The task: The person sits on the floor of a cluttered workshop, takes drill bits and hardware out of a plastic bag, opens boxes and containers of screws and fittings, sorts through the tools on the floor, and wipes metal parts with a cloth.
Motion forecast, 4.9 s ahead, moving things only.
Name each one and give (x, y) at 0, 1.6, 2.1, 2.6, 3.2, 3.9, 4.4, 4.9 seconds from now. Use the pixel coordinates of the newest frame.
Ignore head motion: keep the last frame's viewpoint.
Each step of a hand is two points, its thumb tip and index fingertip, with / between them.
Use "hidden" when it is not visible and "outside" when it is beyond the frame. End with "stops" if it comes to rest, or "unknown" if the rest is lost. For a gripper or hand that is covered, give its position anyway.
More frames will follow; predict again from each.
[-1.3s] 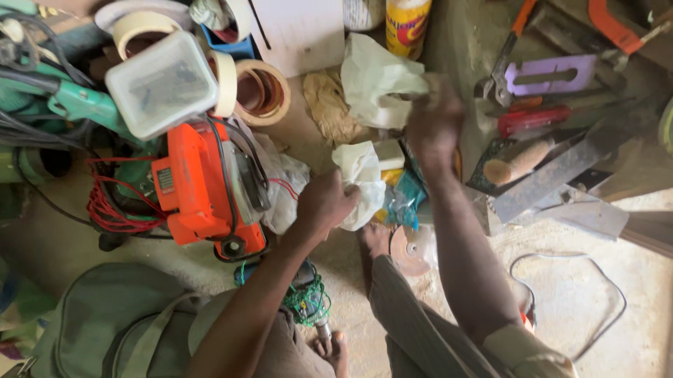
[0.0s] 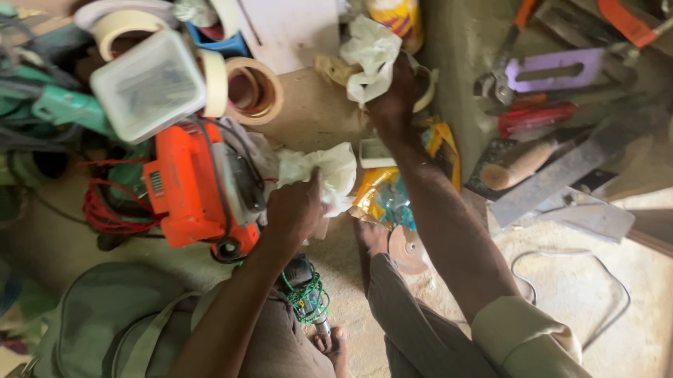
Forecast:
orange electric planer: (202, 187) (211, 170) (22, 226) outside outside outside stops
clear lidded plastic container: (148, 85) (148, 85) (148, 85) (158, 86) (298, 148) (309, 131) stops
pale green plastic bag: (370, 58) (404, 25) stops
crumpled whitish plastic bag: (321, 176) (419, 83) stops
crumpled brown paper: (336, 69) (338, 50) stops
masking tape roll with red and yellow core: (212, 84) (212, 84) (212, 84) (212, 84) (212, 84) (212, 84) (196, 84) (296, 66)
left hand: (336, 201)/(315, 169) (227, 157)/(217, 155) (38, 254)/(43, 276) (19, 224)/outside (8, 211)/outside (194, 191)/(201, 196) (207, 181)/(216, 181) (208, 111)/(207, 114)
right hand: (357, 70)/(365, 41) (248, 193)/(251, 142) (194, 267)/(167, 243) (214, 123)/(177, 72) (330, 164)/(310, 147) (254, 86)/(287, 30) (230, 124)/(199, 63) (308, 55)/(331, 4)

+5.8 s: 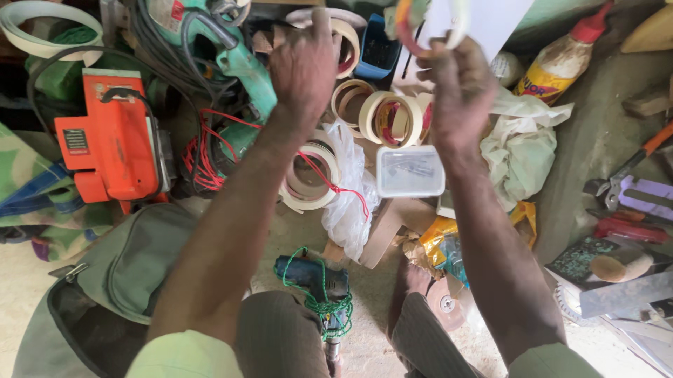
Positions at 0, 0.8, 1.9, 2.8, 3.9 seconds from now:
wide masking tape roll with red core: (339, 47) (398, 133) hidden hidden (370, 111)
grey grinding disc: (326, 18) (427, 123) (397, 120) stops
green power drill with red cord: (240, 116) (240, 116) (257, 100) (245, 85) (256, 116)
left hand: (344, 29)/(318, 10) (388, 122)/(387, 131) (267, 97)/(260, 114) (255, 102)/(237, 101) (296, 165)/(291, 177)
right hand: (440, 51)/(435, 45) (454, 126)/(446, 101) (290, 71)/(285, 38) (651, 158)/(637, 161) outside

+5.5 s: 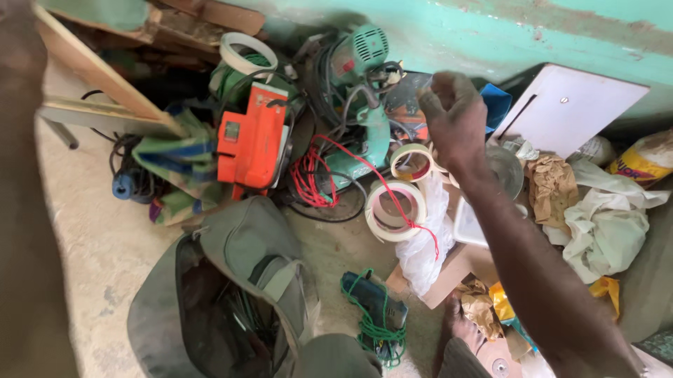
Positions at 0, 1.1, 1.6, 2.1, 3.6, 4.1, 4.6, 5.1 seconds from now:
green power drill with red cord: (357, 152) (301, 162) (316, 171) (307, 167) (330, 175) stops
wooden frame piece: (105, 84) (173, 92) stops
pale yellow plastic bag of hardware: hidden hidden hidden hidden (379, 111) (386, 99) (379, 94) (407, 116)
dark and orange cardboard screw box: (408, 105) (408, 105) (408, 105) (408, 105) (402, 77) (409, 89) stops
left hand: (79, 13)/(56, 26) (271, 173)/(245, 150) (276, 197)/(261, 182) (294, 138)/(286, 155) (375, 133)/(363, 110) (375, 69)/(359, 86) (385, 89)/(352, 79) (396, 86)/(368, 104)
right hand: (409, 95)/(421, 81) (232, 175)/(205, 138) (268, 220)/(231, 196) (366, 109)/(408, 72) (406, 64)/(413, 57) (403, 98)/(401, 79) (406, 91)/(400, 88) (452, 123)/(446, 106)

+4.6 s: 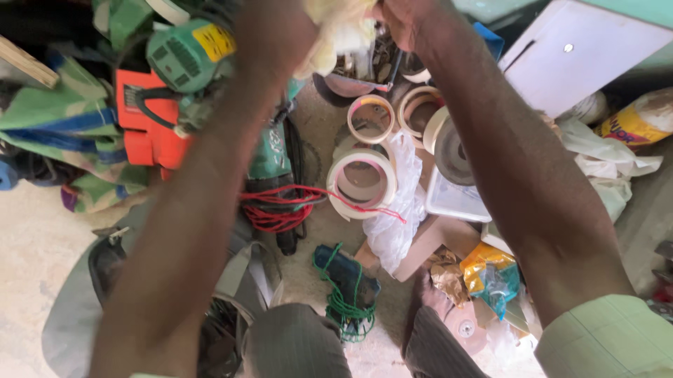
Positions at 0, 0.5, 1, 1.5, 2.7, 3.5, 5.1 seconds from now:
pale yellow plastic bag of hardware: (339, 31) (372, 66) (372, 63) (371, 42) (377, 62) (378, 68) (374, 188)
left hand: (345, 26)/(301, 11) (357, 26)/(323, 49) (333, 31)/(336, 37) (339, 59)/(335, 72) (349, 52)/(341, 78) (352, 52)/(353, 75) unknown
right hand: (374, 26)/(367, 22) (428, 75)/(422, 52) (417, 93)/(427, 45) (368, 60)/(349, 29) (349, 65)/(351, 55) (391, 95)/(380, 68) (379, 105)/(374, 98)

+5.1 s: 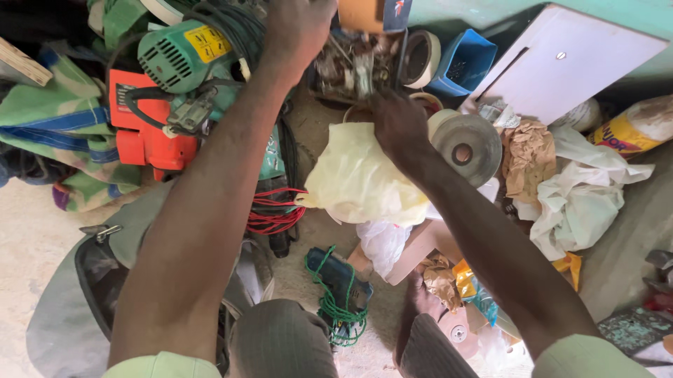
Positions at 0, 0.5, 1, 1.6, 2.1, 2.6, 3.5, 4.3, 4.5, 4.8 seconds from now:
dark and orange cardboard screw box: (360, 61) (376, 98) (372, 98) (369, 109) (366, 107) (368, 109) hidden hidden (339, 112) (371, 118)
small clear plastic packet: hidden hidden (371, 128) (452, 103) hidden hidden hidden hidden hidden hidden
right hand: (375, 108)/(370, 102) (404, 157)/(401, 146) (372, 140)/(385, 137) (451, 119)/(447, 118) (378, 124)/(373, 110) (413, 107)/(411, 97) (459, 265)/(465, 226) unknown

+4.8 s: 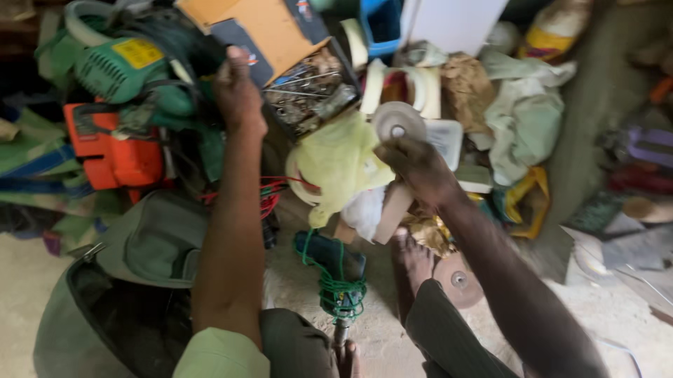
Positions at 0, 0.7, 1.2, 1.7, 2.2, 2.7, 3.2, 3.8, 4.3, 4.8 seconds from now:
dark and orange cardboard screw box: (303, 86) (289, 80) (290, 75) (289, 78) (287, 79) (287, 80) (298, 77) (320, 68) (311, 85) (286, 129)
left hand: (228, 25)/(250, 29) (218, 21)/(250, 34) (215, 21)/(250, 36) (220, 19)/(255, 39) (217, 16)/(253, 33) (219, 15)/(253, 39) (219, 22)/(255, 39) (283, 64)/(277, 57) (283, 96)/(296, 134) (261, 152)/(270, 157)
right hand: (380, 155)/(379, 151) (311, 86)/(321, 75) (330, 116)/(309, 113) (302, 98)/(306, 77) (316, 96)/(310, 63) (326, 84)/(321, 64) (326, 49)/(323, 38) (386, 42)/(382, 31) (352, 104)/(317, 83) (322, 181)/(307, 140)

